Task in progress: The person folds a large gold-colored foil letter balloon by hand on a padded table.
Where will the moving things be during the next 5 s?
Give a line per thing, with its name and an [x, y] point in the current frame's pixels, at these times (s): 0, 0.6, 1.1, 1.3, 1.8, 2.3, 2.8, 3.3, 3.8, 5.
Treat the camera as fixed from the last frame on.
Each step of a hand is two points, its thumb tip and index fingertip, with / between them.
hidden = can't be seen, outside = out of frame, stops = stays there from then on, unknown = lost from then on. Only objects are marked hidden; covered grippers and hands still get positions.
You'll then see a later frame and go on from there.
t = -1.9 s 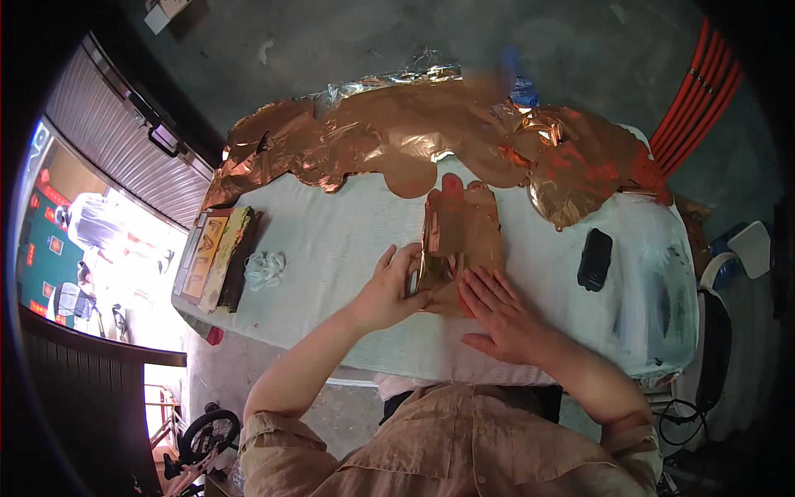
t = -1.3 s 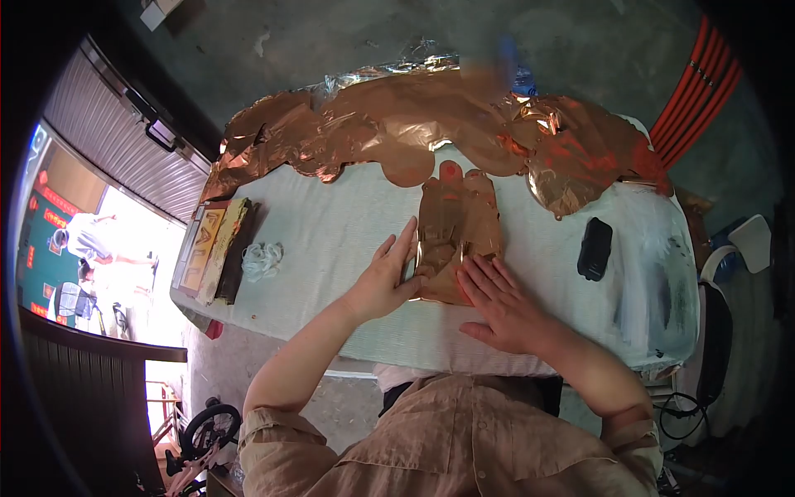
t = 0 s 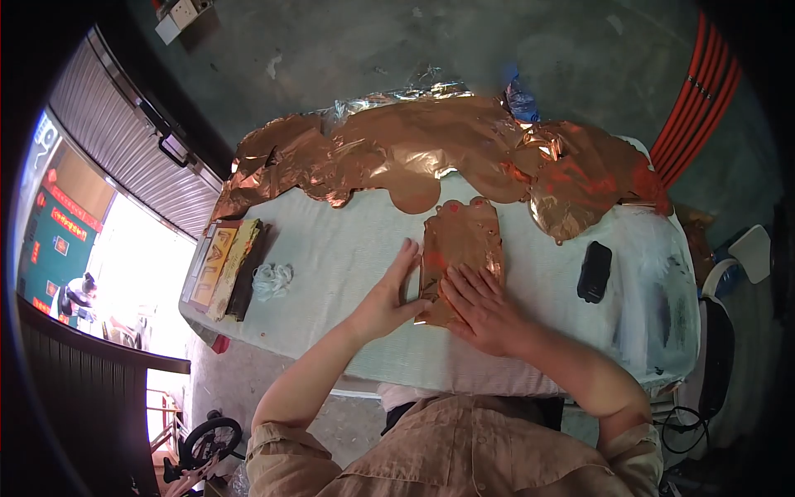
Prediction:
left hand: [425, 302]/[413, 243] [411, 343]/[422, 321] [407, 295]/[421, 281] [410, 295]/[425, 280] [421, 277]/[423, 249] [425, 257]/[413, 244] [433, 247]/[425, 247] [427, 254]/[420, 258] [408, 330]/[420, 319] [423, 335]/[418, 328]

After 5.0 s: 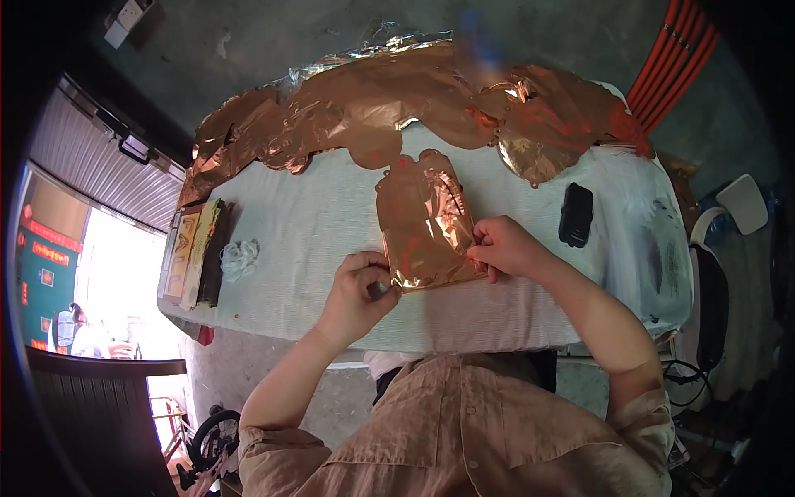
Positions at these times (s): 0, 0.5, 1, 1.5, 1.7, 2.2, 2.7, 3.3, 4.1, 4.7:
left hand: [396, 294]/[389, 288] [412, 304]/[421, 267] [422, 317]/[435, 277] [375, 264]/[382, 241] [370, 251]/[384, 232] [379, 250]/[390, 232] [387, 237]/[388, 208] [384, 214]/[372, 191] [387, 206]/[381, 201] [385, 206]/[383, 205]
right hand: [470, 253]/[476, 255] [469, 254]/[474, 253] [471, 236]/[475, 217] [446, 271]/[447, 217] unknown

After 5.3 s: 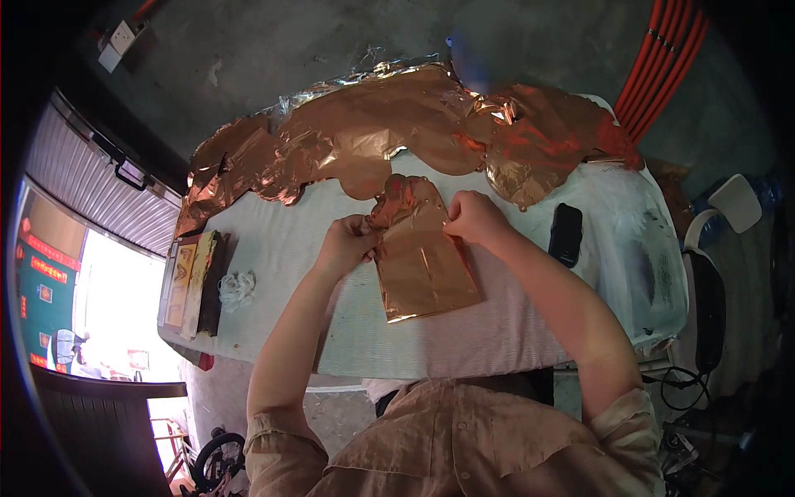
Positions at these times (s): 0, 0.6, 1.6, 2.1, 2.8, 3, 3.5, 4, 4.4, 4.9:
small folded gold foil balloon: [420, 251] [425, 265] [433, 311] [435, 314] [441, 321] [439, 321] [431, 321] stops
left hand: [379, 236]/[375, 235] [383, 252]/[385, 245] [378, 288]/[381, 279] [385, 298]/[388, 286] [399, 345]/[404, 313] [405, 348]/[405, 315] [403, 350]/[407, 312] [363, 315]/[377, 299] [384, 319]/[394, 310] [390, 319]/[395, 308]
right hand: [447, 228]/[452, 218] [453, 240]/[454, 237] [469, 272]/[469, 267] [461, 280]/[465, 273] [463, 290]/[465, 289] [472, 289]/[473, 287] [435, 321]/[425, 283] unknown

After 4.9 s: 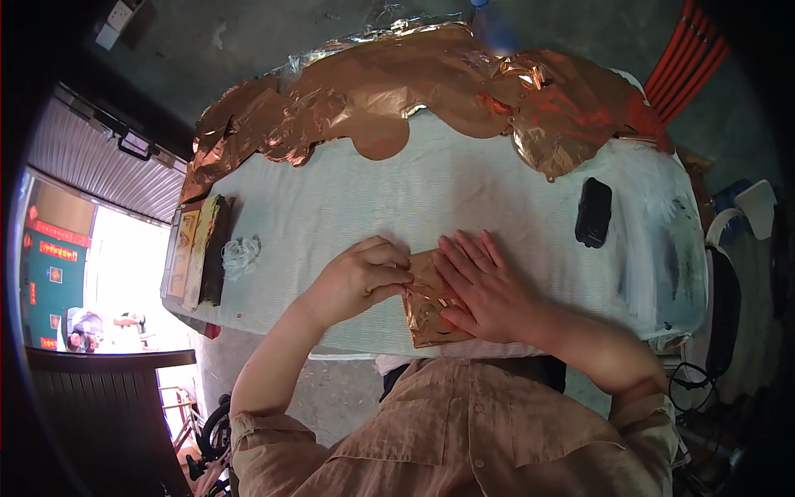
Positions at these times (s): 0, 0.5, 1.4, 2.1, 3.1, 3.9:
small folded gold foil balloon: [441, 296] [441, 296] [441, 296] [441, 297] [439, 338] [451, 289]
left hand: [403, 291]/[409, 279] [404, 285]/[406, 278] [397, 289]/[405, 278] [390, 292]/[406, 276] [407, 363]/[411, 322] [396, 323]/[396, 307]

